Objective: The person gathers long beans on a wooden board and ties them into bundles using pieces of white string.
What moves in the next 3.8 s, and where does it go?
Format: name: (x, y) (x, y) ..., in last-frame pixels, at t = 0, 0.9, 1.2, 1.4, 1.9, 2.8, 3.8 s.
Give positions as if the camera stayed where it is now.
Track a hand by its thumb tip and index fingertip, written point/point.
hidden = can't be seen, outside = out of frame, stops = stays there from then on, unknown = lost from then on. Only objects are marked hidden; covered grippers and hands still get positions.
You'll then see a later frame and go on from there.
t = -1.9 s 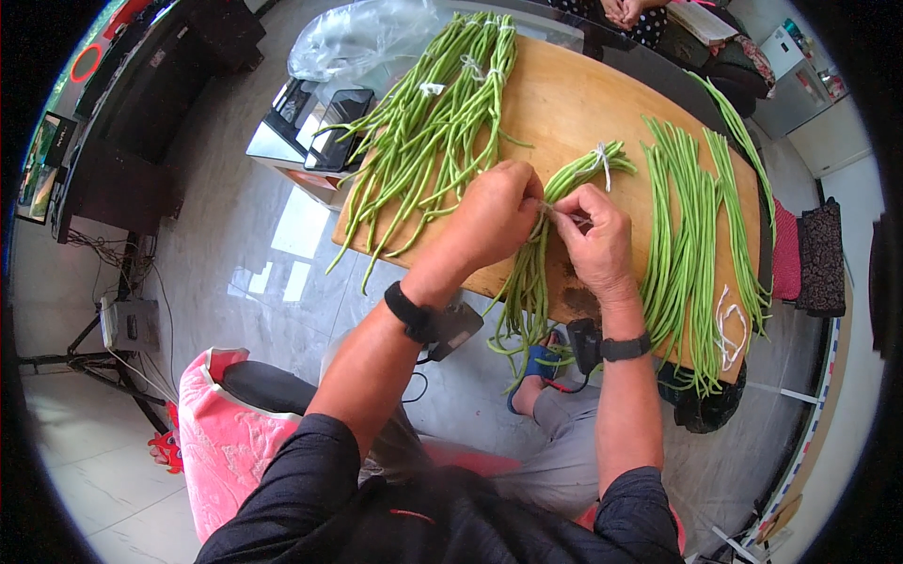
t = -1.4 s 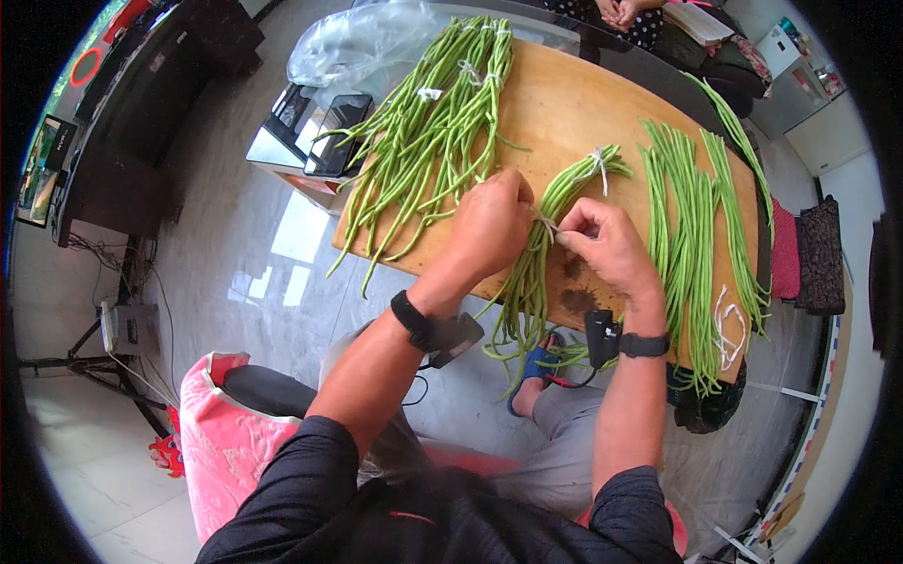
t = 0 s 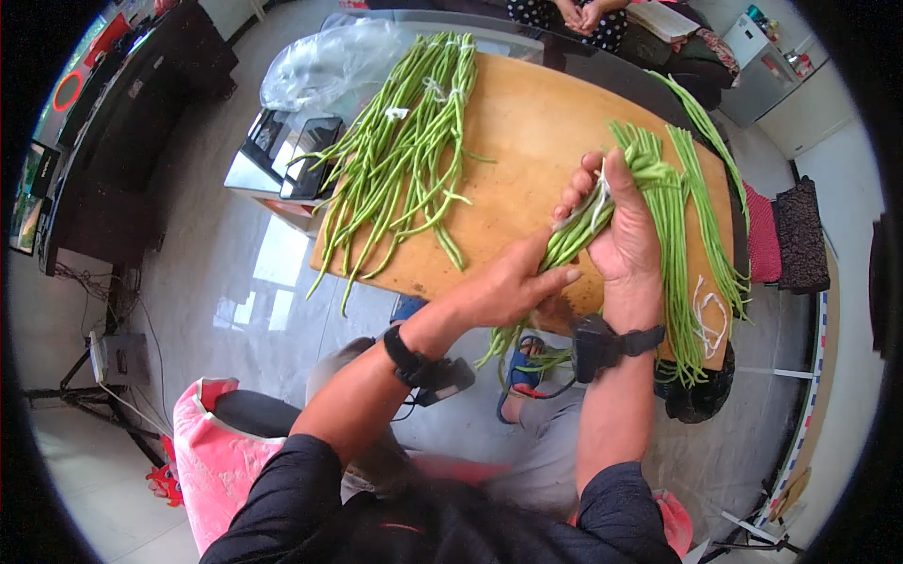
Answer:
tied bundle of long beans: (571, 237) (574, 274) (610, 261) (633, 263) (650, 254) (467, 109) (414, 111)
left hand: (577, 279)/(573, 261) (578, 297)/(603, 301) (585, 313)/(597, 322) (581, 340)/(580, 344) (547, 313)/(546, 329) (373, 167)/(388, 184) (381, 193)/(364, 163)
right hand: (621, 157)/(590, 165) (655, 154)/(612, 148) (693, 157)/(683, 179) (718, 174)/(705, 190) (753, 180)/(737, 195) outside/(515, 9) (430, 27)/(448, 36)

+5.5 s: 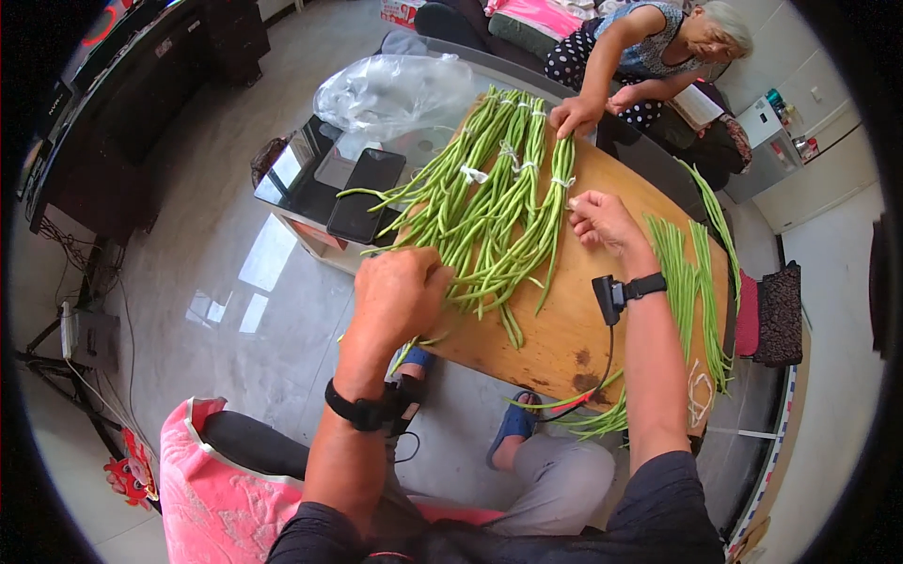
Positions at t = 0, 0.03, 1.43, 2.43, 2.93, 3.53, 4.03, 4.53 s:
left hand: (449, 276)/(433, 278) (449, 277)/(433, 278) (534, 281)/(528, 277) (602, 374)/(603, 368) (484, 269)/(469, 265) (498, 304)/(475, 304) (493, 318)/(476, 311) (492, 321)/(481, 305)
right hand: (574, 201)/(575, 207) (572, 202)/(574, 209) (548, 317)/(550, 313) (639, 318)/(648, 312) (528, 306)/(527, 299) (520, 338)/(510, 340) (539, 297)/(542, 275) (538, 302)/(533, 293)

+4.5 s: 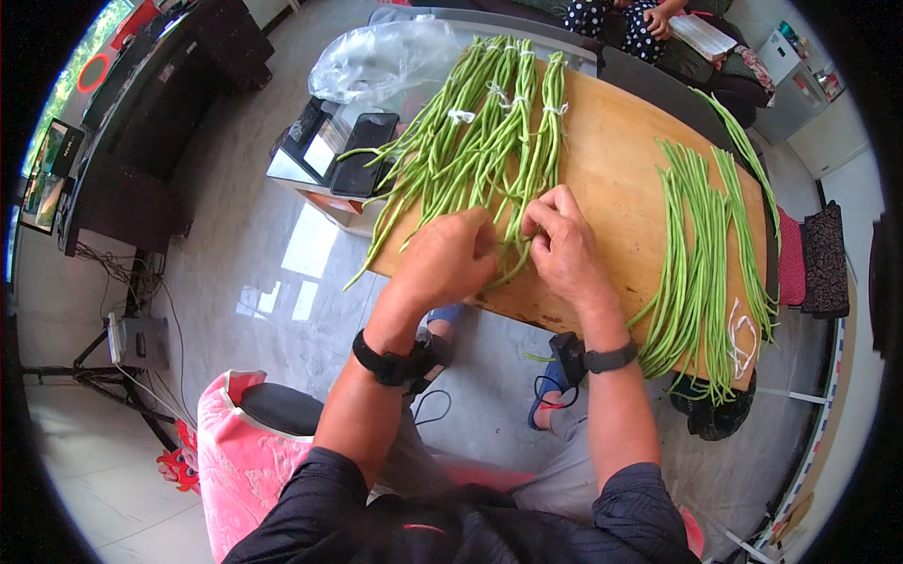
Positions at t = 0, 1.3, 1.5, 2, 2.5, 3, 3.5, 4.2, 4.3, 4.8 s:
left hand: (495, 258)/(483, 242) (503, 221)/(495, 218) (492, 215)/(481, 217) (512, 249)/(484, 249) (483, 235)/(470, 237) (489, 252)/(484, 244) (476, 213)/(464, 206) (485, 187)/(471, 178) (490, 197)/(476, 184) (477, 204)/(458, 202)
right hand: (544, 235)/(536, 225) (550, 240)/(535, 230) (574, 219)/(569, 209) (535, 215)/(541, 214) (511, 236)/(523, 226) (505, 237)/(517, 228) (509, 220)/(513, 233) (512, 226)/(515, 239) (514, 233)/(522, 241) (555, 200)/(565, 210)

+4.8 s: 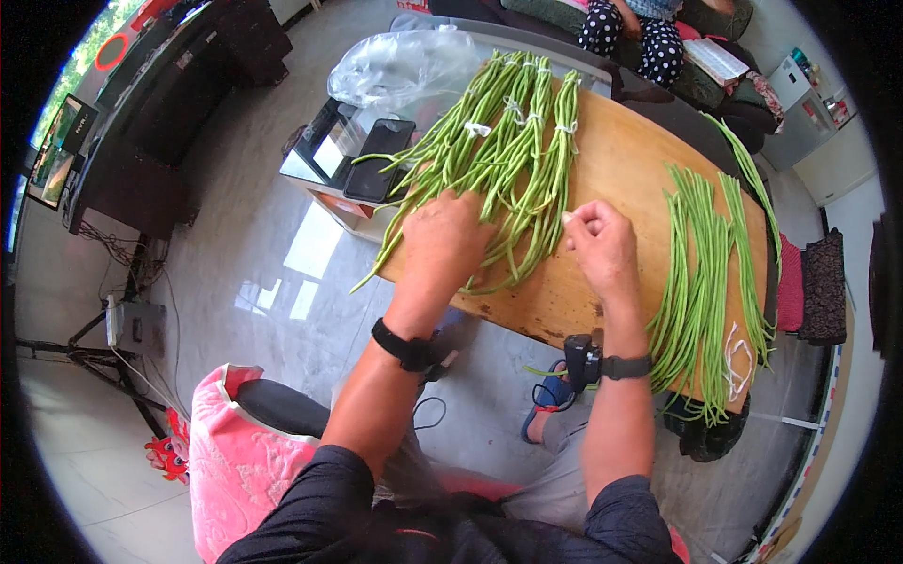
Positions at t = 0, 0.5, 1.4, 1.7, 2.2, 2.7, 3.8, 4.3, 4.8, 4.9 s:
untied bunch of long beans: (677, 271) (677, 271) (677, 271) (677, 271) (676, 269) (662, 280) (618, 235) (547, 226) (511, 236) (539, 246)
left hand: (487, 218)/(469, 215) (503, 231)/(488, 212) (551, 249)/(551, 225) (562, 291)/(569, 270) (603, 312)/(604, 289) (609, 312)/(612, 291) (611, 226)/(622, 220) (489, 154)/(516, 147) (499, 160)/(533, 167) (532, 177)/(563, 190)
right hand: (564, 218)/(573, 229) (554, 231)/(560, 219) (558, 234)/(555, 227) (671, 246)/(676, 242) (663, 271)/(682, 264) (653, 266)/(667, 264) (613, 268)/(621, 271) (649, 279)/(639, 286) (656, 274)/(668, 285) (662, 269)/(672, 281)

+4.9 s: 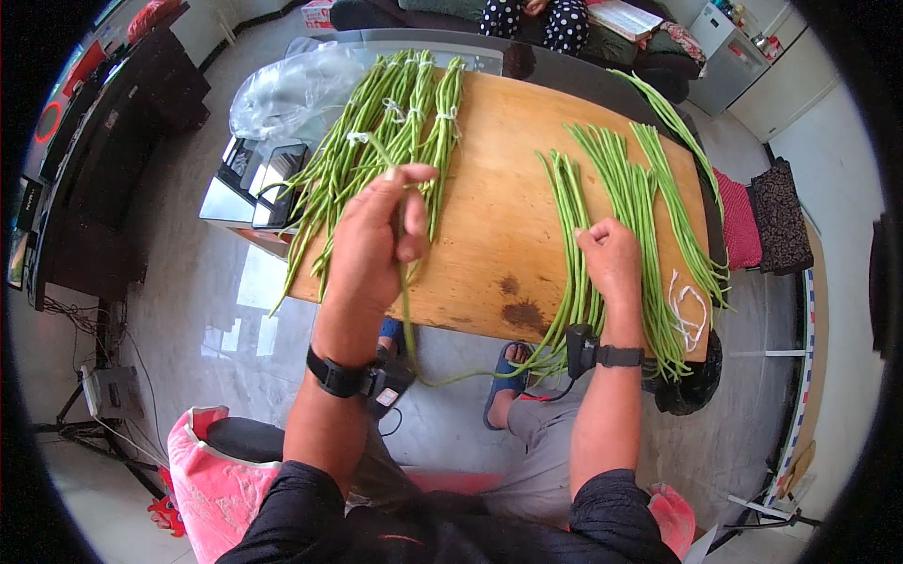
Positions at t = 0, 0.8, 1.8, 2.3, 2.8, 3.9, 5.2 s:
untied bunch of long beans: (399, 237) (442, 226) (428, 232) (439, 235) (445, 235) (425, 236) (447, 236)
left hand: (394, 171)/(430, 176) (432, 188)/(468, 190) (414, 185)/(441, 195) (437, 199)/(459, 203) (446, 198)/(469, 198) (417, 188)/(442, 192) (438, 202)/(460, 200)
right hand: (578, 232)/(592, 242) (468, 255)/(489, 261) (565, 238)/(585, 241) (569, 222)/(584, 227) (485, 254)/(510, 250) (557, 240)/(572, 243) (470, 266)/(484, 263)

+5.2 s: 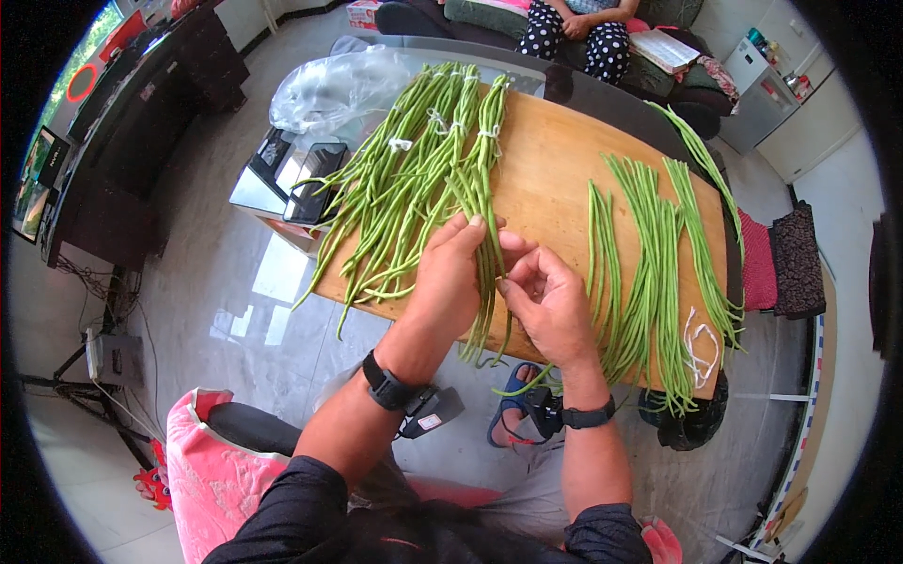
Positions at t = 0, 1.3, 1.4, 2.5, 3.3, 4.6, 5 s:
left hand: (478, 219)/(498, 219) (489, 228)/(513, 228) (486, 227)/(510, 227) (467, 213)/(489, 221) (489, 219)/(509, 231) (463, 206)/(482, 216) (472, 210)/(492, 221)
right hand: (502, 284)/(516, 283) (575, 249)/(586, 259) (569, 249)/(581, 259) (509, 311)/(520, 306) (584, 259)/(594, 267) (596, 270)/(610, 269) (606, 267)/(623, 266)

